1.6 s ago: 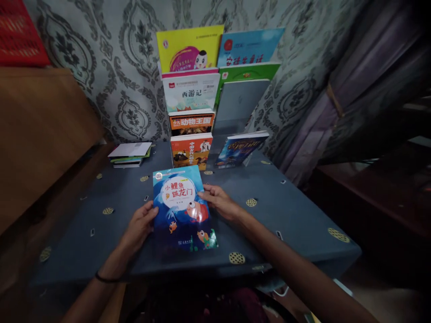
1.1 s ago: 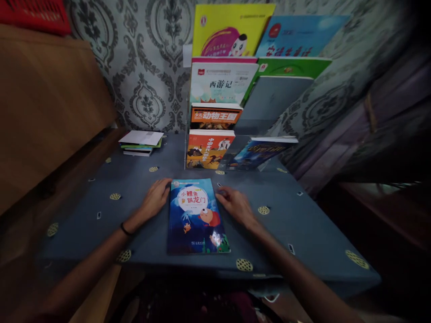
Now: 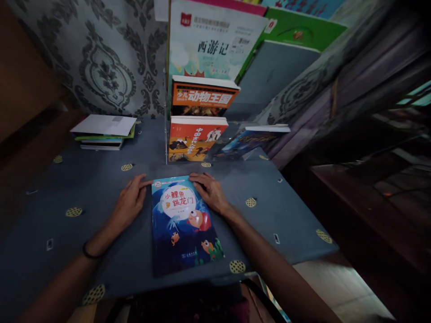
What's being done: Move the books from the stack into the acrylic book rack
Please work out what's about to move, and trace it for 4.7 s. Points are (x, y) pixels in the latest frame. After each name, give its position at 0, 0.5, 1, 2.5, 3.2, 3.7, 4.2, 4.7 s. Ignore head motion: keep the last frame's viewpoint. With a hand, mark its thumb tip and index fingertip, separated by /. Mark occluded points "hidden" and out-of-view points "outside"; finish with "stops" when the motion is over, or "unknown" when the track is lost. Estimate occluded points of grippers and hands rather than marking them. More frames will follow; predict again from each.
left hand: (146, 187)/(149, 176) (190, 194)/(196, 186) (203, 251)/(222, 247) (166, 184)/(175, 178) (165, 186)/(177, 180) (165, 186)/(176, 180) (163, 186)/(167, 176) (159, 184)/(159, 173)
right hand: (194, 183)/(187, 180) (199, 174)/(192, 170) (199, 175)/(193, 171) (191, 190)/(186, 178) (158, 262)/(138, 249) (171, 259)/(162, 239) (182, 239)/(176, 219) (178, 186)/(180, 173)

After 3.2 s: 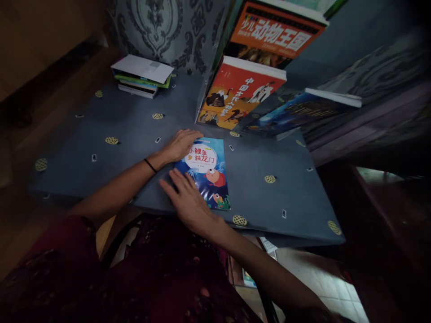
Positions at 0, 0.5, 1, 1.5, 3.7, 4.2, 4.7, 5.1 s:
blue children's book with cartoon carp cover: (202, 173) (201, 172) (200, 171) (200, 173) (211, 155) (203, 157) stops
left hand: (191, 140)/(203, 139) (191, 141)/(203, 139) (190, 139)/(195, 132) (187, 136)/(190, 125) (207, 142)/(202, 134) unknown
right hand: (175, 196)/(161, 182) (188, 195)/(182, 180) (199, 185)/(197, 169) (204, 144)/(208, 133) (243, 128)/(222, 129) (231, 151)/(215, 149) (230, 152)/(214, 152) (222, 139)/(216, 143)

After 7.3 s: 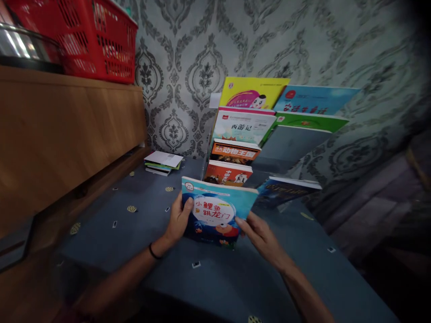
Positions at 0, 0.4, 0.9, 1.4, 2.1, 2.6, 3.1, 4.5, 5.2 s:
blue children's book with cartoon carp cover: (214, 215) (219, 222) (222, 229) (222, 229) (222, 229) (222, 229) (215, 227) (224, 219) (249, 228)
left hand: (193, 197)/(197, 194) (200, 216)/(200, 216) (201, 223)/(199, 225) (202, 222)/(199, 223) (202, 222)/(199, 225) (202, 221)/(200, 224) (200, 222)/(196, 223) (209, 220)/(197, 218) (231, 220)/(214, 217)
right hand: (236, 217)/(234, 225) (231, 233)/(228, 241) (233, 240)/(235, 256) (233, 238)/(237, 256) (232, 240)/(235, 256) (232, 240)/(233, 254) (234, 240)/(225, 242) (260, 244)/(254, 232) (291, 236)/(280, 217)

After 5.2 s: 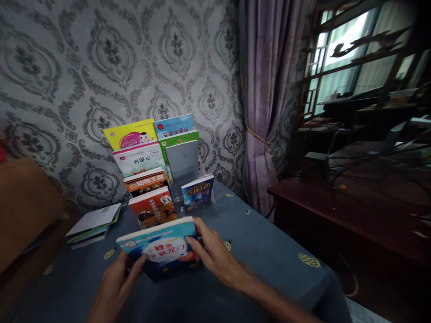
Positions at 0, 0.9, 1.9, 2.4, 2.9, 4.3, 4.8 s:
blue children's book with cartoon carp cover: (164, 251) (165, 246) (180, 229) (181, 227) (181, 223) (182, 255) (183, 235)
left hand: (146, 257)/(141, 260) (146, 255)/(141, 264) (153, 233)/(154, 237) unknown
right hand: (188, 237)/(181, 224) (189, 241)/(190, 245) (198, 222)/(201, 225) (196, 223)/(199, 225) (196, 223)/(200, 226) (192, 232)/(193, 235) (197, 257)/(197, 255)

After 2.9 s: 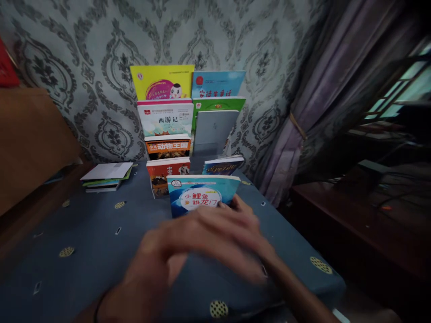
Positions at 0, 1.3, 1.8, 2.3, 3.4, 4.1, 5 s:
blue children's book with cartoon carp cover: (201, 198) (205, 232) (201, 211) (211, 193) (230, 114) (230, 117) (222, 120)
left hand: (199, 266)/(222, 230) (182, 222)/(181, 218) (187, 226)/(180, 233) (190, 198)/(183, 211) (212, 115)/(203, 122) (214, 118)/(204, 124) unknown
right hand: (220, 203)/(220, 207) (228, 215)/(220, 216) (212, 234)/(209, 231) unknown

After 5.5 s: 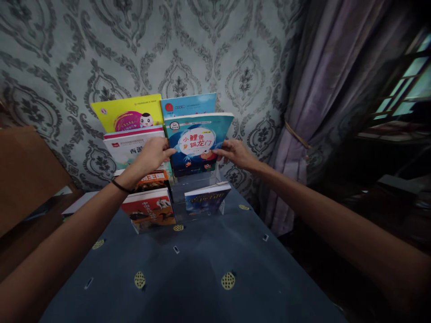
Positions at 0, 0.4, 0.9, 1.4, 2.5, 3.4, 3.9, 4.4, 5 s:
blue children's book with cartoon carp cover: (197, 144) (196, 149) (193, 152) stops
left hand: (177, 151)/(166, 155) (172, 130)/(172, 116) (163, 134)/(167, 132) (159, 136)/(169, 132) (162, 132)/(166, 128) (162, 131)/(168, 130) (163, 138)/(166, 127) (113, 226)/(119, 211) (103, 226)/(99, 216)
right hand: (210, 152)/(215, 155) (209, 153)/(217, 158) (209, 156)/(213, 159) (213, 160)/(214, 163) (216, 141)/(211, 135) (217, 155)/(209, 153) (242, 185)/(233, 182) (215, 255)/(206, 256) (203, 259)/(200, 260)

